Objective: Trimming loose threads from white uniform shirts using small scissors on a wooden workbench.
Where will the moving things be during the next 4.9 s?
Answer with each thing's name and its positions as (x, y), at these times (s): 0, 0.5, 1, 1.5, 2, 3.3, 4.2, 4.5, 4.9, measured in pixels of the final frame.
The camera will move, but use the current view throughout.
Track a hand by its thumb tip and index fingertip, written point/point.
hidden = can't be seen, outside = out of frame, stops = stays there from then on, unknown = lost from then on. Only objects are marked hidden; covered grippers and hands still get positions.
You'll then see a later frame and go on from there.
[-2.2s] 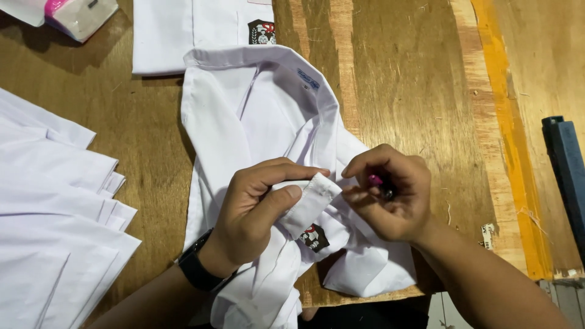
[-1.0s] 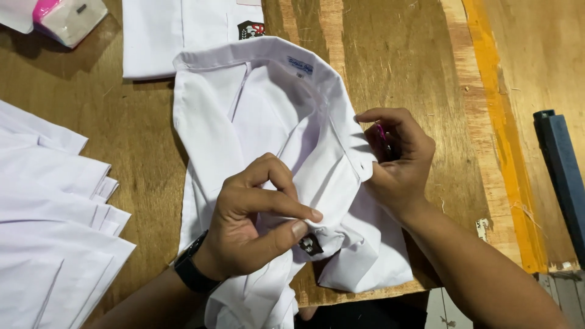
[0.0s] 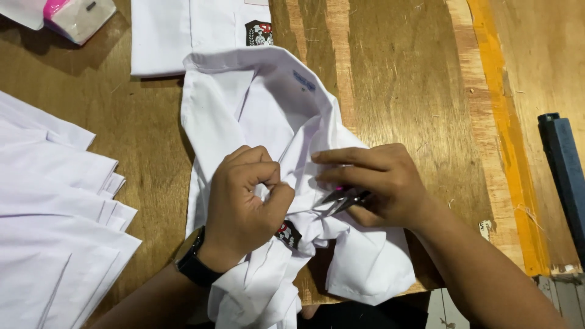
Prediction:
unfolded white uniform shirt: (294, 178) (294, 187) (295, 192) (294, 187) (296, 197) (288, 195) (299, 197) (298, 194) (292, 187)
pink and black thread snips: (343, 196) (363, 170) (377, 160) (370, 164) (370, 165) (364, 177) (392, 142) (374, 168) (336, 211)
left hand: (277, 184)/(260, 201) (305, 212)/(317, 180) (307, 169)/(315, 174) (321, 191)/(319, 177) (310, 179)/(317, 180) (319, 190)/(318, 183) (311, 178)/(310, 169) (302, 166)/(308, 157) (307, 170)/(307, 187)
right hand: (340, 194)/(320, 182) (355, 181)/(331, 169) (341, 167)/(332, 151) (337, 168)/(333, 162) (334, 169)/(331, 170) (332, 180)/(331, 179) (364, 145)/(352, 136) (336, 168)/(340, 161) (318, 202)/(307, 184)

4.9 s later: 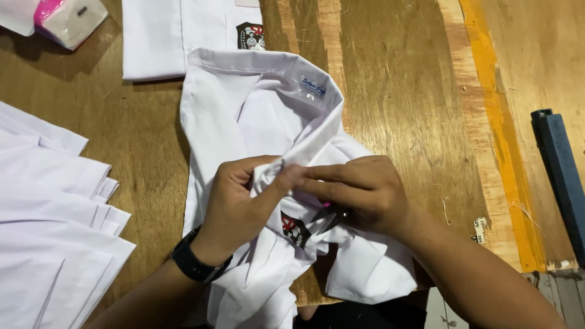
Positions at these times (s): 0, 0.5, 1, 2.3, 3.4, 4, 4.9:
unfolded white uniform shirt: (285, 187) (276, 171) (276, 177) (275, 189) (275, 190) (281, 192) (275, 205)
pink and black thread snips: (329, 211) (358, 134) (399, 131) (377, 188) (379, 200) (438, 91) (325, 236)
left hand: (299, 170)/(300, 187) (189, 96)/(212, 85) (204, 149)/(249, 123) (251, 157)/(262, 117) (265, 168)/(283, 134) (260, 166)/(278, 138) (247, 169)/(254, 154)
right hand: (311, 202)/(300, 184) (327, 153)/(334, 150) (359, 151)/(365, 143) (328, 181)/(337, 161) (334, 177)/(338, 168) (424, 79)/(421, 106) (333, 248)/(280, 231)

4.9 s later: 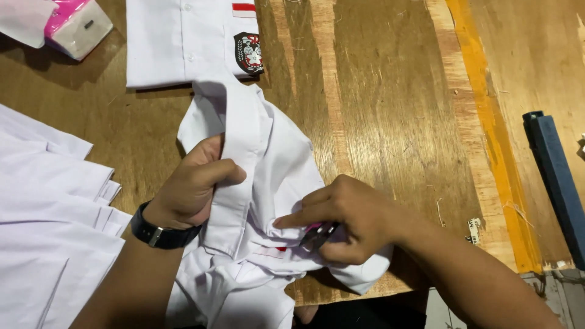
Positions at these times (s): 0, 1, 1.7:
pink and black thread snips: (317, 235) (388, 125) (340, 206)
left hand: (243, 172)/(250, 157) (231, 188)/(253, 139) (279, 195)/(285, 134)
right hand: (325, 246)/(274, 230) (372, 108)/(359, 126) (290, 199)/(299, 179)

